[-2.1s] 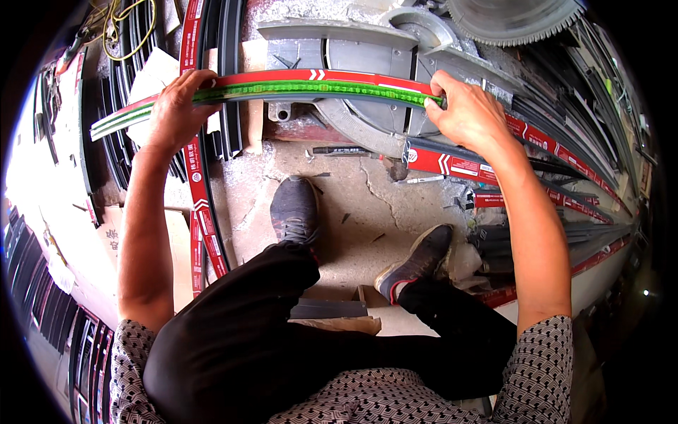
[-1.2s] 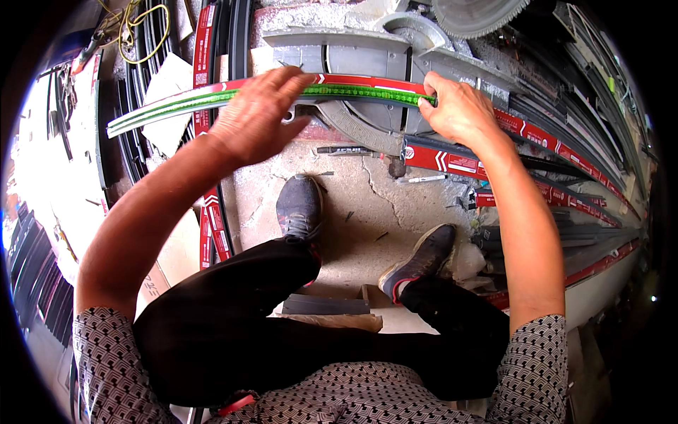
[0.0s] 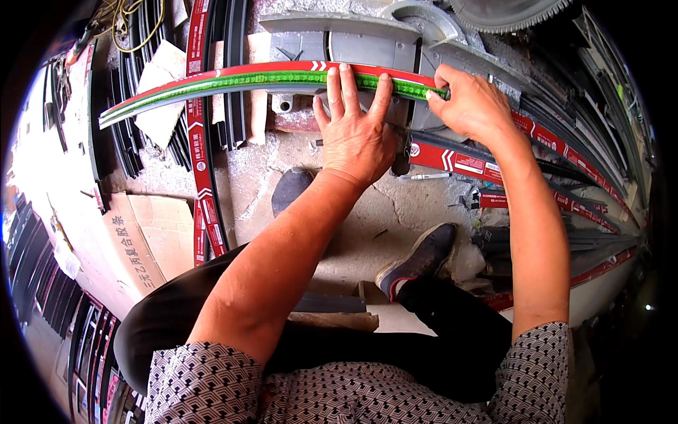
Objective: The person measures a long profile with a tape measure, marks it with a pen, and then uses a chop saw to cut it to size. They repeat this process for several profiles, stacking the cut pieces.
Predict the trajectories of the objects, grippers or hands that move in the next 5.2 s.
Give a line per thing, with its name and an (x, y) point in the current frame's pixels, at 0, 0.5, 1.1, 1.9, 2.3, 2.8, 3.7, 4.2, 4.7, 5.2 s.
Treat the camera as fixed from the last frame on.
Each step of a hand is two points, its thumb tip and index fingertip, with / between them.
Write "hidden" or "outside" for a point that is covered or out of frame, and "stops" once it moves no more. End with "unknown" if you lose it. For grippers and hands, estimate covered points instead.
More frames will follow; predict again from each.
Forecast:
tape measure with green blade: (442, 93) (443, 91) (458, 86) (467, 92) (467, 92) (468, 93) (478, 93) stops
white marker pen: (429, 176) (429, 176) (429, 176) (431, 176) (423, 193) (436, 133) (434, 66) (418, 58) stops
right hand: (433, 95)/(446, 85) (435, 93)/(444, 86) (444, 83)/(467, 63) (421, 169)/(420, 184) (413, 194)/(412, 201) (417, 132)/(429, 126) (407, 64)/(411, 62) (394, 64)/(398, 62) stops

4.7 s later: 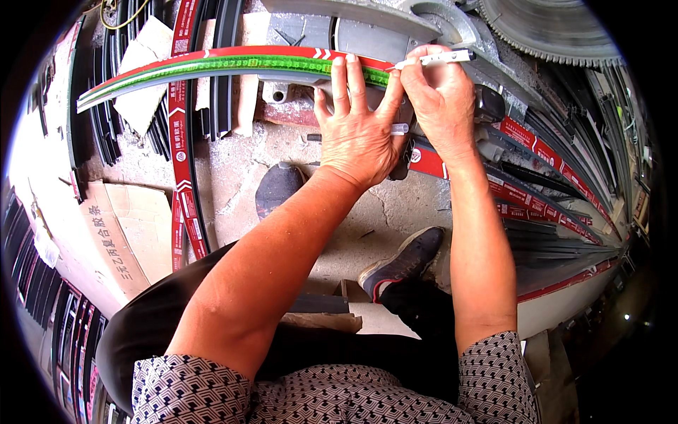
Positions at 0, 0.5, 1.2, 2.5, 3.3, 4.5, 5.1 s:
tape measure with green blade: (486, 104) (486, 104) (486, 105) (495, 108) (478, 104) (475, 100) (474, 98)
white marker pen: (432, 59) (433, 59) (431, 59) (456, 74) (431, 117) (421, 196) (418, 195)
right hand: (406, 63)/(409, 59) (405, 62)/(409, 61) (405, 64)/(407, 60) (426, 66)/(431, 61) (406, 115)/(407, 118) (406, 187)/(408, 193) (466, 149)/(493, 138)

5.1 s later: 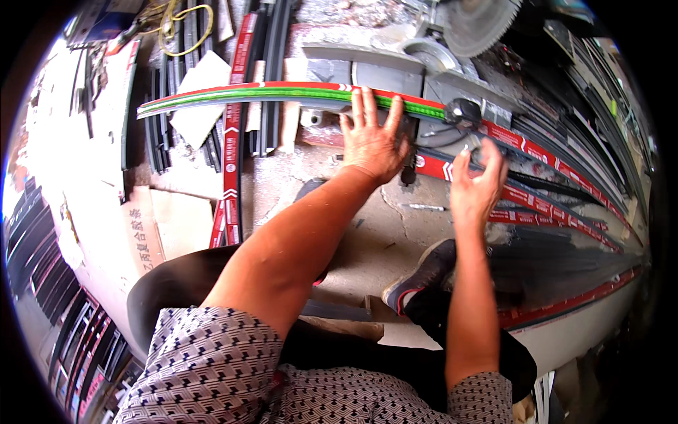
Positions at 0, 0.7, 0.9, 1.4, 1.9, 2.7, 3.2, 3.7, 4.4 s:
tape measure with green blade: (463, 112) (443, 130) (418, 176) (401, 221) (410, 211) stops
long gray profile with red film: (334, 87) (308, 87) (342, 93) (343, 94) (353, 87) (371, 93) stops
left hand: (406, 139)/(398, 96) (381, 110)/(362, 96) (337, 87)/(317, 73) (296, 101)/(282, 86) (303, 89)/(286, 74) (322, 86)/(297, 76) (339, 83)/(336, 70) (317, 86)/(304, 71) (313, 82)/(294, 71)
right hand: (461, 153)/(482, 141) (432, 135)/(449, 113) (411, 181)/(429, 166) (395, 225)/(405, 210) (444, 171)/(447, 173) (526, 136)/(518, 146) (524, 134)/(518, 148) (525, 133)/(518, 145) (524, 131)/(519, 142)

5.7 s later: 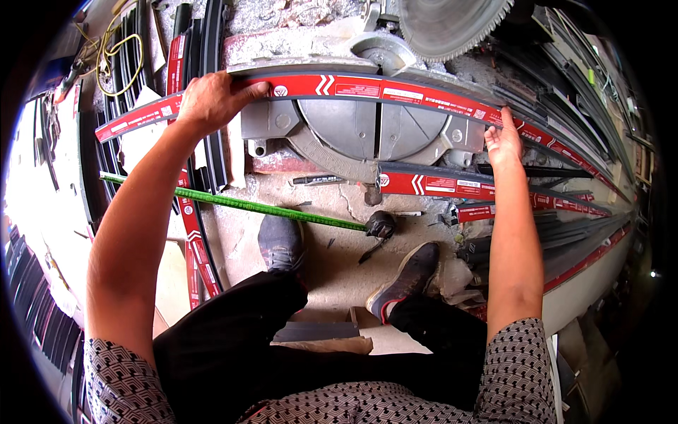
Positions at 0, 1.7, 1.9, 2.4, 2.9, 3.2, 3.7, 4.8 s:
long gray profile with red film: (324, 85) (301, 85) (299, 86) stops
chop saw head with teal handle: (453, 19) (497, 35) (472, 73) (458, 97) (456, 97) (454, 99) (457, 99) (456, 94)

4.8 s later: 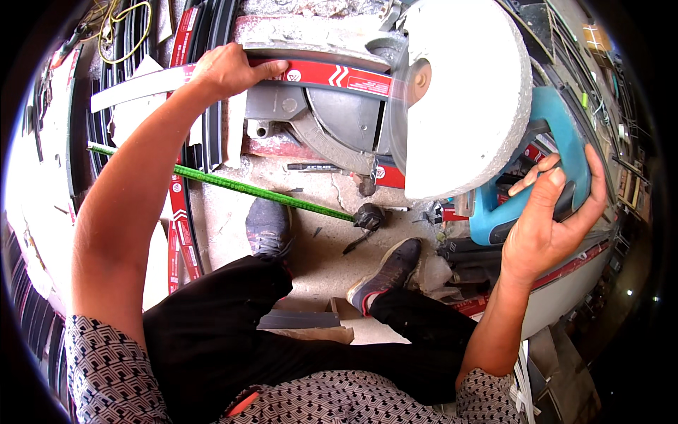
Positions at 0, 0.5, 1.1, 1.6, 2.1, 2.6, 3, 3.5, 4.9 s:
long gray profile with red film: (302, 73) (302, 73) (308, 72) (303, 74) (303, 73) (303, 72) (301, 73) (302, 73) (286, 75)
chop saw head with teal handle: (466, 101) (462, 103) (461, 106) (513, 107) (527, 100) (521, 101) (516, 112) (475, 115) (472, 99)
left hand: (287, 73)/(240, 77) (288, 72)/(246, 73) (283, 70)/(249, 71) (275, 67)/(245, 69) (274, 67)/(242, 68) (273, 67)/(233, 70) (274, 67)/(234, 70) (277, 68)/(227, 76) (283, 72)/(235, 79)
right hand: (554, 165)/(582, 146) (548, 170)/(580, 151) (538, 171)/(575, 154) (525, 167)/(572, 153) (518, 166)/(570, 151) (517, 167)/(566, 153) (517, 171)/(566, 158) (512, 174)/(558, 164) (567, 127)/(588, 110)

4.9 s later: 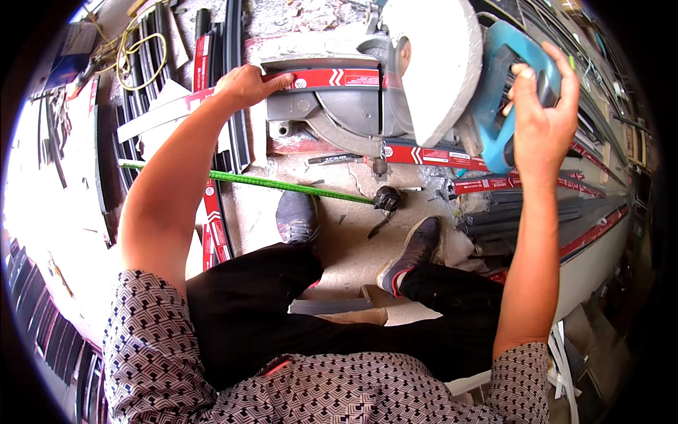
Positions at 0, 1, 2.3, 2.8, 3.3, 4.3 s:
long gray profile with red film: (297, 81) (150, 165) (164, 271) (189, 270) (197, 284) (197, 284)
chop saw head with teal handle: (440, 69) (434, 18) hidden (462, 3) outside outside
left hand: (293, 80)/(252, 92) (163, 175)/(162, 205) (165, 240)/(174, 259) (185, 263)/(186, 274) (229, 211)/(221, 211) (241, 173)/(246, 177)
right hand: (519, 68)/(535, 50) outside unknown

